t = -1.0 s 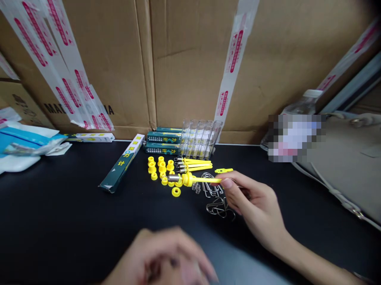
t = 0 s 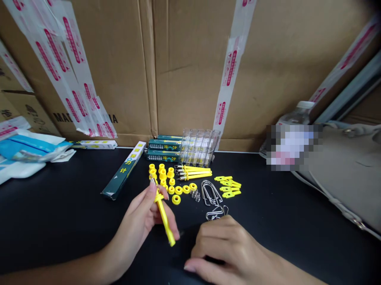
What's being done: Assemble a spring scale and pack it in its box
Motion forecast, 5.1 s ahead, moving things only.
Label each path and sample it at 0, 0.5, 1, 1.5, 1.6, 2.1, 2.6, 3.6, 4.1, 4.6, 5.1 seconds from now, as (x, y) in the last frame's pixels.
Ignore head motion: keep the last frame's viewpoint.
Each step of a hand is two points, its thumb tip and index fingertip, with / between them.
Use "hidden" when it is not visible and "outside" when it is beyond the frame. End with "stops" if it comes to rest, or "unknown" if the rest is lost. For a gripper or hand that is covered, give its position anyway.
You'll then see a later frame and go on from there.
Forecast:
yellow scale rod with metal spring and hook: (163, 214) (158, 216) (167, 206) (155, 224) (155, 226) (164, 228) (166, 234) hidden hidden hidden (134, 218)
flat yellow plastic pull tab: (222, 178) (222, 178) (221, 178) (213, 173) (204, 183) (193, 197) (191, 203) (189, 212) (187, 211) (192, 205) (195, 205)
left hand: (159, 180)/(167, 199) (167, 191)/(175, 204) (175, 191)/(183, 203) (173, 188)/(180, 214) (174, 189)/(182, 209) (179, 197)/(182, 222) (178, 202)/(177, 232) (183, 216)/(164, 236) (183, 217)/(164, 234) (188, 206)/(180, 222) (185, 222)/(180, 238)
right hand: (187, 269)/(191, 271) (225, 172)/(216, 171) (222, 175)/(219, 177) (217, 176)/(214, 176) (209, 186)/(208, 186) (197, 203)/(193, 199) (193, 207)/(189, 206) (193, 216)/(187, 215) (188, 217)/(186, 217) (192, 211)/(189, 209) (197, 210)/(194, 211)

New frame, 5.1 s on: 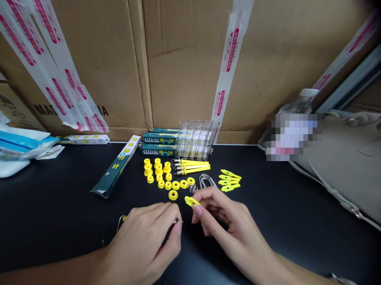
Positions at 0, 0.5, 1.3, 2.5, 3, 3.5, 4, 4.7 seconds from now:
yellow scale rod with metal spring and hook: (126, 219) (174, 214) (155, 218) (154, 220) (158, 214) (133, 207) (136, 200) (136, 202)
flat yellow plastic pull tab: (193, 203) (192, 205) (191, 208) (192, 208) (192, 208) (194, 215) (192, 221) (188, 223)
left hand: (181, 221)/(176, 238) (177, 213)/(184, 218) (179, 207)/(178, 211) (174, 200)/(173, 225) (175, 207)/(182, 217) (177, 214)/(181, 231) (172, 217)/(173, 235) (170, 220)/(175, 241)
right hand: (195, 208)/(192, 209) (196, 209)/(189, 208) (193, 211)/(188, 213) (194, 211)/(191, 214) (195, 213)/(192, 216) (195, 218)/(190, 220) (193, 225)/(188, 228) (195, 231)/(186, 228)

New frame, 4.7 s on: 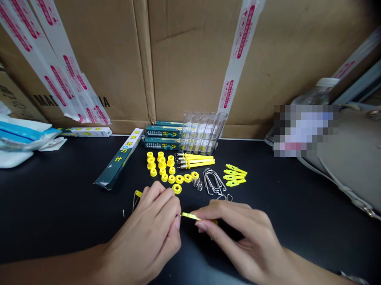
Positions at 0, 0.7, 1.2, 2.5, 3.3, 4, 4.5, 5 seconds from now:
yellow scale rod with metal spring and hook: (139, 195) (139, 193) (140, 191) (143, 193) (145, 194) (145, 195) (144, 192) (159, 218)
flat yellow plastic pull tab: (193, 217) (194, 217) (198, 220) (197, 227) (196, 232) (195, 231) (201, 225) (196, 218)
left hand: (174, 214)/(180, 234) (170, 215)/(176, 232) (173, 219)/(178, 236) (177, 222)/(182, 237) (177, 226)/(181, 242) (177, 224)/(181, 242) (174, 219)/(171, 239) (173, 218)/(181, 216)
right hand: (200, 225)/(192, 223) (198, 219)/(192, 223) (195, 226)/(194, 226) (198, 229)/(196, 240) (195, 236)/(197, 251) (198, 234)/(197, 250) (198, 226)/(193, 230) (195, 222)/(191, 229)

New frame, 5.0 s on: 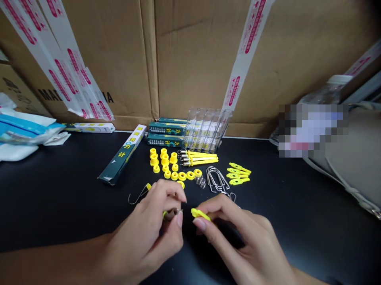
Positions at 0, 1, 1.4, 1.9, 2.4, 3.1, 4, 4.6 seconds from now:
yellow scale rod with metal spring and hook: (163, 213) (164, 213) (165, 217) (169, 217) (170, 220) (171, 230) (165, 213) (167, 209)
flat yellow plastic pull tab: (201, 215) (203, 214) (205, 210) (200, 215) (204, 217) (208, 224) (210, 208) (205, 201)
left hand: (178, 213)/(186, 212) (175, 209)/(171, 224) (177, 219)/(174, 220) (178, 221)/(175, 225) (179, 220)/(179, 225) (187, 249)/(186, 229) (193, 211)/(190, 212) (196, 208)/(190, 203)
right hand: (199, 219)/(195, 226) (201, 218)/(197, 224) (201, 216)/(199, 221) (196, 222)/(189, 216) (199, 221)/(185, 214) (207, 238)/(186, 235) (197, 208)/(192, 216) (203, 206)/(191, 199)

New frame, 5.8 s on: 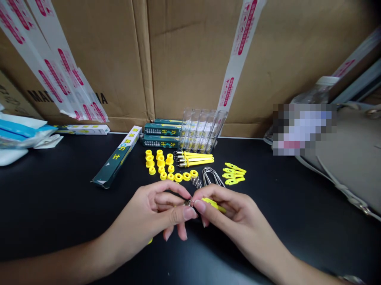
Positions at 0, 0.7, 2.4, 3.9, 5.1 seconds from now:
flat yellow plastic pull tab: (211, 204) (205, 204) (214, 212) (216, 211) (211, 197)
left hand: (200, 208)/(189, 202) (189, 210)/(188, 227) unknown
right hand: (193, 201)/(190, 212) (190, 202)/(191, 219) (192, 207)/(193, 230) (195, 213)/(195, 226) (208, 205)/(191, 187)

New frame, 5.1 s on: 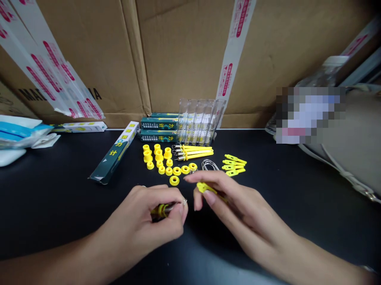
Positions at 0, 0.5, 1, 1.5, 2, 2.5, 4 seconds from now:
yellow scale rod with metal spring and hook: (161, 211) (156, 216) (157, 215) (122, 208) (121, 208) (118, 212) (115, 211)
flat yellow plastic pull tab: (207, 189) (196, 201) (193, 203) (192, 204) (187, 200) (185, 201) (186, 203)
left hand: (180, 211)/(169, 232) (173, 212)/(159, 231) (175, 212)/(158, 230) (174, 207)/(165, 223) (174, 210)/(167, 225) (174, 208)/(171, 230) (177, 203)/(177, 227)
right hand: (204, 198)/(186, 179) (195, 207)/(186, 204) (194, 214)/(183, 213) (195, 212)/(181, 207) (194, 205)/(183, 210) (199, 204)/(183, 209) (186, 204)/(183, 221)

